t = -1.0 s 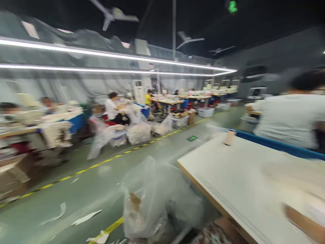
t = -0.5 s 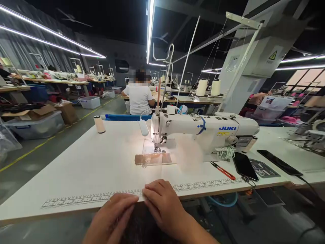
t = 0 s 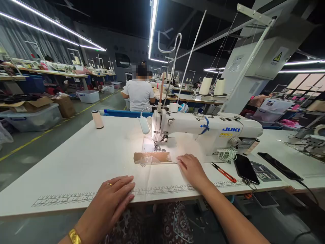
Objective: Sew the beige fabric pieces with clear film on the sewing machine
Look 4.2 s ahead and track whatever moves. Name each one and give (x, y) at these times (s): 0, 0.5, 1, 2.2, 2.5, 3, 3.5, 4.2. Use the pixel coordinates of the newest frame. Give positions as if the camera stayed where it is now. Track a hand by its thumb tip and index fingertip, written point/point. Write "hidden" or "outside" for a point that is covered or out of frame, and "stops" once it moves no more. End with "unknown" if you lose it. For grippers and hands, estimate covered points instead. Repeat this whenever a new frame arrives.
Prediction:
sheer beige fabric piece: (145, 182) (140, 187) (134, 197) (149, 160) (149, 159) stops
left hand: (131, 194)/(137, 184) (129, 196)/(133, 187) (137, 171)/(130, 184) (151, 151)/(149, 156) (150, 152)/(149, 156) (151, 149)/(147, 156) (151, 152)/(148, 160) (151, 150)/(147, 159)
right hand: (180, 161)/(176, 159) (169, 190)/(163, 177) (154, 173)/(158, 184) (151, 156)/(155, 160) (152, 153)/(156, 161) (153, 155)/(156, 158) (154, 154)/(157, 157) (156, 154)/(158, 158)

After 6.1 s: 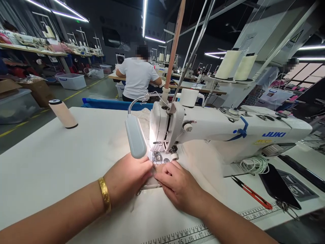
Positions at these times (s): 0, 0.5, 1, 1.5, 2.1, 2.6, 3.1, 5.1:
sheer beige fabric piece: (149, 183) (151, 181) (152, 180) (151, 176) (151, 173) stops
left hand: (148, 167)/(146, 174) (147, 176)/(152, 172) (147, 176)/(152, 173) (150, 172)/(147, 167) (148, 171)/(151, 161) (148, 172)/(149, 164) (146, 172)/(148, 165) (147, 170)/(151, 175)

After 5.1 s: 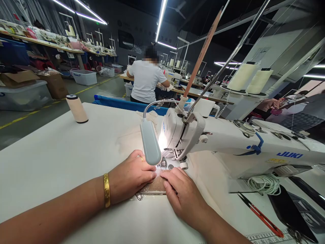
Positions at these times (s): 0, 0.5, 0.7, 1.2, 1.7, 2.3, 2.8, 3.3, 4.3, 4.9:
sheer beige fabric piece: (156, 176) (157, 175) (156, 174) (157, 170) (157, 169) (152, 157) hidden hidden hidden hidden
sheer beige fabric piece: hidden hidden hidden hidden hidden (210, 176) (198, 194) (182, 196) (151, 194) (141, 197)
left hand: (152, 174)/(156, 180) (153, 174)/(156, 181) (153, 172)/(155, 178) (153, 165)/(156, 169) (152, 165)/(153, 162) (144, 159)/(151, 157) (154, 177)/(168, 181) (162, 212)/(174, 215) (136, 176)/(132, 181) (131, 183)/(131, 178)
right hand: (168, 181)/(160, 182) (167, 183)/(157, 181) (167, 182)/(157, 179) (174, 173)/(166, 166) (173, 177)/(166, 169) (192, 217)/(183, 204) outside/(158, 232) (198, 192)/(192, 190) (186, 198)/(177, 191) (150, 217)/(143, 211)

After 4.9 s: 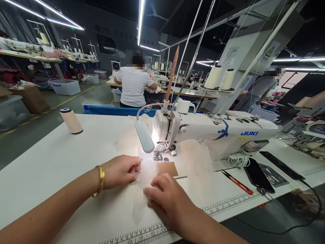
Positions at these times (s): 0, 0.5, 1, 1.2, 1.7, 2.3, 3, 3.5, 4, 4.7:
sheer beige fabric piece: (144, 186) (143, 182) (143, 186) (145, 186) (153, 184) (157, 187) (145, 190) (152, 186) (153, 182) (154, 178)
left hand: (133, 178)/(133, 174) (136, 174)/(134, 172) (127, 192)/(125, 191) (130, 187)/(127, 191) (141, 169)/(134, 174) (152, 175)/(143, 183) (153, 171)/(141, 178) (158, 172)/(148, 178) unknown
right hand: (153, 200)/(147, 196) (215, 157)/(206, 151) (153, 191)/(154, 200) (156, 192)/(157, 201) (175, 171)/(173, 177) (170, 187)/(167, 192) (152, 186)/(156, 183) (154, 177)/(160, 180) (155, 175)/(160, 176) (158, 169)/(162, 173)

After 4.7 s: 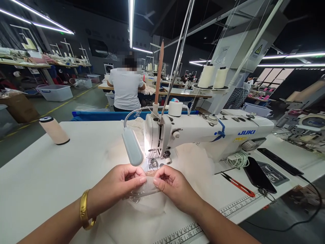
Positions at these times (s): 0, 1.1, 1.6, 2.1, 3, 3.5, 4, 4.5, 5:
sheer beige fabric piece: (147, 191) (145, 189) (143, 185) (148, 185) (149, 184) (143, 187) (142, 186) (149, 184) (149, 182)
right hand: (152, 180)/(158, 184) (160, 192)/(165, 196) (159, 186)/(153, 191) (162, 190)/(150, 193) (162, 188)/(150, 190) (164, 189)/(151, 193) (163, 190)/(151, 195) (162, 191)/(150, 196) (163, 188)/(150, 189)

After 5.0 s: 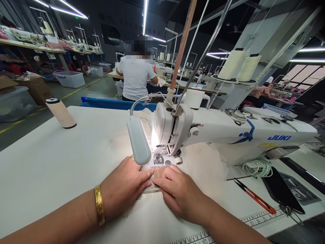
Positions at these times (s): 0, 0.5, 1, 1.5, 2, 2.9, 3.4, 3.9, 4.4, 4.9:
sheer beige fabric piece: (152, 178) (153, 175) (153, 175) (153, 175) (153, 174) (152, 174) (152, 173) (153, 173) stops
left hand: (149, 177)/(152, 178) (150, 172)/(152, 168) (151, 172)/(153, 166) (148, 173)/(154, 165) (147, 172)/(152, 179) (146, 171)/(143, 184) (149, 171)/(148, 181) (148, 173)/(152, 181) (148, 170)/(152, 178) (148, 170)/(154, 175)
right hand: (167, 187)/(152, 185) (170, 182)/(156, 179) (170, 182)/(156, 179) (169, 183)/(155, 178) (169, 181)/(155, 176) (166, 181)/(154, 180) (167, 182)/(155, 182) (167, 181)/(156, 182) (168, 178)/(155, 175) (166, 177)/(154, 174)

